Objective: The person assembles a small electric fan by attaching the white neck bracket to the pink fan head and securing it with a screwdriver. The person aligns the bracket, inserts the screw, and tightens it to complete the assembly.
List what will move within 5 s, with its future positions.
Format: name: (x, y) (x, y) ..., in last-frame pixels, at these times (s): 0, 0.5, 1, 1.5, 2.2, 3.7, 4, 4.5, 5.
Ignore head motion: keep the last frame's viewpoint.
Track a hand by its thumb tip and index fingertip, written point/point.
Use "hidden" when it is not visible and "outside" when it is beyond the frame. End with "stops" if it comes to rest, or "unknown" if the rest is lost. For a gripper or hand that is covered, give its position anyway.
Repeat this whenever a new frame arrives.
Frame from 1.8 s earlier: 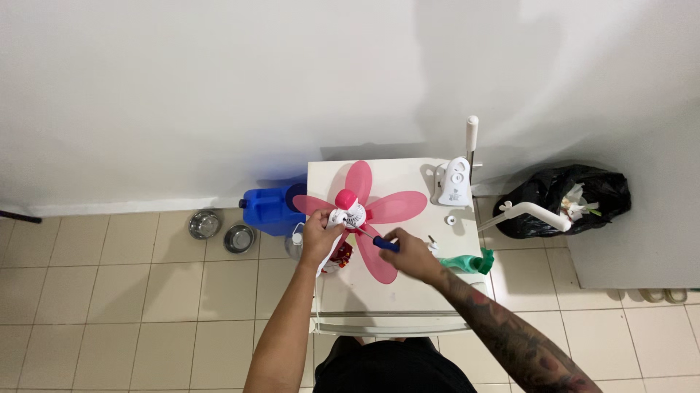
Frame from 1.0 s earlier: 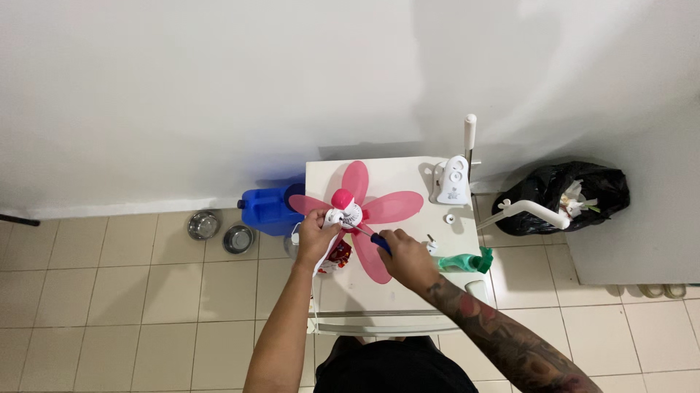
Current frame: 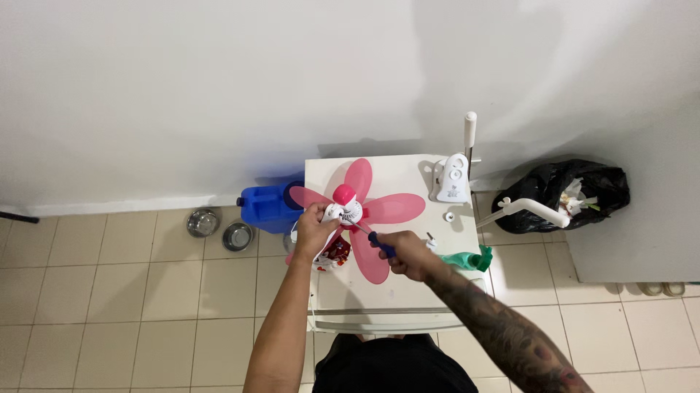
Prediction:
right hand: (380, 236)/(375, 247) (379, 245)/(384, 234) (377, 250)/(384, 238) (379, 241)/(375, 249) (381, 236)/(374, 246) (380, 234)/(373, 246) (374, 245)/(378, 232) (378, 251)/(384, 239) (386, 236)/(378, 248)

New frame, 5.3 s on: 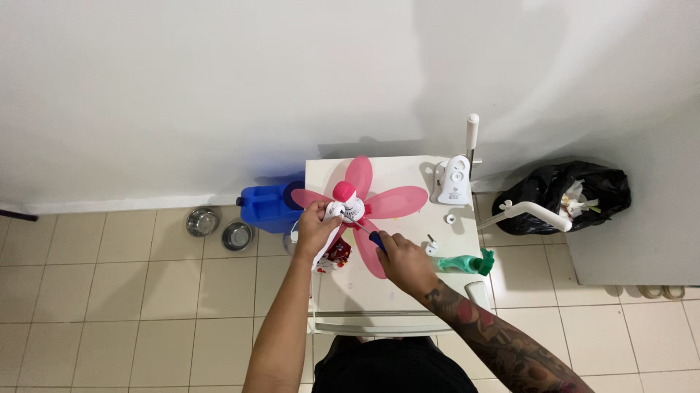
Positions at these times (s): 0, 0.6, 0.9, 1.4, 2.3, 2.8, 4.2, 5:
pink-bladed fan head with white neck bracket: (347, 209) (348, 210) (348, 210) (346, 212) (346, 209) (347, 211) (330, 198) (334, 187)
blue-handled screwdriver: (374, 237) (375, 237) (375, 236) (376, 239) (375, 236) (376, 236) (391, 239) (396, 229)
left hand: (341, 217)/(335, 204) (342, 219)/(335, 207) (340, 220)/(333, 207) (341, 222)/(334, 209) (341, 220)/(332, 208) (339, 221)/(332, 207) (348, 218)/(334, 203) (364, 212)/(350, 195)
right hand: (380, 251)/(383, 236) (379, 250)/(382, 240) (377, 248)/(380, 235) (379, 252)/(387, 234) (380, 250)/(380, 233) (384, 237)/(379, 243) (399, 251)/(399, 247) (396, 241)/(396, 235)

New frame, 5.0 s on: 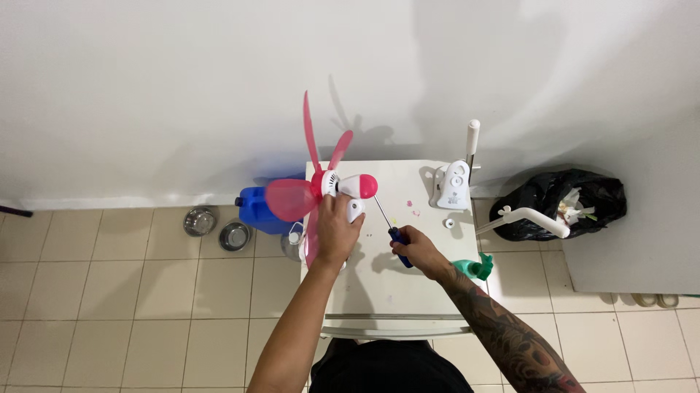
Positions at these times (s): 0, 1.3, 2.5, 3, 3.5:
pink-bladed fan head with white neck bracket: (332, 190) (348, 209) stops
blue-handled screwdriver: (394, 233) (370, 236) stops
left hand: (362, 215)/(349, 197) (334, 214)/(332, 207) stops
right hand: (394, 244)/(394, 238) (379, 249)/(378, 235) (378, 245)/(379, 236) (380, 246)/(369, 229) (378, 244)/(378, 229)

